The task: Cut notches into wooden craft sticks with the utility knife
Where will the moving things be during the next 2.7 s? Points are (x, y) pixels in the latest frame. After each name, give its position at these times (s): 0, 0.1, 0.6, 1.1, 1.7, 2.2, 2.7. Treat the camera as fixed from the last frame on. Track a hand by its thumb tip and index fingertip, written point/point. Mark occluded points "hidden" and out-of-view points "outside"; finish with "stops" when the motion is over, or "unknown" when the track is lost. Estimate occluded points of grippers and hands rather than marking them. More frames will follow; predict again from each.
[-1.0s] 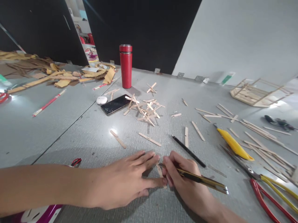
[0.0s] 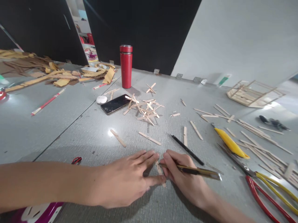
slim metal craft knife: (193, 171) (191, 164) (184, 148) (188, 156) (187, 165) (182, 152) (179, 147)
left hand: (147, 189)/(166, 176) (148, 188)/(166, 177) (147, 185)/(166, 179) (147, 188)/(167, 177) (134, 189)/(169, 177) (139, 181)/(166, 177) (134, 187)/(165, 178)
right hand: (162, 154)/(170, 173) (160, 154)/(169, 171) (166, 150)/(166, 162) (167, 157)/(166, 167) (165, 163)/(162, 169) (162, 155)/(162, 166) (162, 151)/(165, 169)

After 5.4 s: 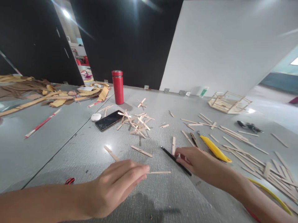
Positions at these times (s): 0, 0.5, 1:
wooden craft stick: (156, 173) (143, 168) (142, 166)
yellow utility knife: (214, 149) (214, 149) (209, 132)
left hand: (134, 176)/(147, 172) (137, 170)/(143, 175) (137, 166)/(136, 177)
right hand: (178, 158)/(179, 163) (212, 139)/(214, 136) (205, 130)/(203, 138)

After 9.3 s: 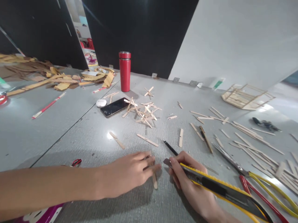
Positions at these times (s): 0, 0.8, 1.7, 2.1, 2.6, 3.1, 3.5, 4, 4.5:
wooden craft stick: (154, 177) (157, 174) (160, 177) (161, 177) (157, 170) (161, 178) (161, 178) (165, 174) (166, 175)
yellow utility knife: (217, 188) (214, 186) (207, 194) (205, 194) (187, 200) (202, 183) (218, 166) (212, 160) (208, 158)
left hand: (143, 176)/(161, 170) (141, 164)/(152, 171) (152, 199)/(165, 186) (152, 199)/(165, 185) (150, 197)/(162, 186) (150, 196)/(166, 186) (150, 191)/(165, 185) (156, 194)/(171, 183) (155, 193)/(171, 184)
right hand: (171, 160)/(174, 173) (170, 162)/(168, 175) (168, 167)/(175, 185) (167, 168)/(174, 185) (160, 177)/(164, 187) unknown

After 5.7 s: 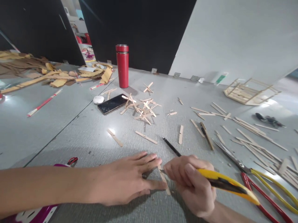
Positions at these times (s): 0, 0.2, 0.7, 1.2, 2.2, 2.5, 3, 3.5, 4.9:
wooden craft stick: (164, 179) (164, 180) (166, 181) (166, 184) (166, 169) (161, 173) (161, 171) (161, 171) (165, 141)
slim metal craft knife: (207, 136) (207, 136) (207, 136) (207, 136) (207, 136) (207, 136) (207, 136) (207, 136) (203, 129)
yellow utility knife: (215, 180) (215, 180) (211, 149) (210, 150) (226, 150) (214, 148) (207, 153) (208, 155) (216, 152)
left hand: (152, 192)/(168, 186) (152, 193)/(169, 187) (153, 172)/(162, 169) (153, 172)/(153, 178) (161, 163)/(157, 168) (156, 158)/(156, 164) (159, 159)/(154, 161) (161, 159)/(153, 161) (160, 142)/(157, 151)
right hand: (184, 162)/(192, 187) (184, 157)/(192, 182) (198, 128)/(204, 145) (200, 150)/(208, 156) (198, 132)/(204, 159) (194, 133)/(197, 158) (188, 138)/(189, 163) (188, 142)/(191, 167) (204, 134)/(208, 136)

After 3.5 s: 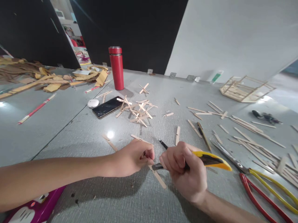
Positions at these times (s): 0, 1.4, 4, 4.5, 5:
wooden craft stick: (157, 175) (159, 144) (160, 162) (162, 163) (163, 161)
slim metal craft knife: (204, 136) (201, 128) hidden hidden (170, 172)
yellow utility knife: (201, 160) (212, 153) stops
left hand: (157, 163)/(149, 164) (155, 145)/(152, 154) (139, 171)/(155, 162) (147, 168)/(150, 177) (156, 163)/(148, 173)
right hand: (181, 145)/(186, 171) (201, 133)/(206, 135) unknown

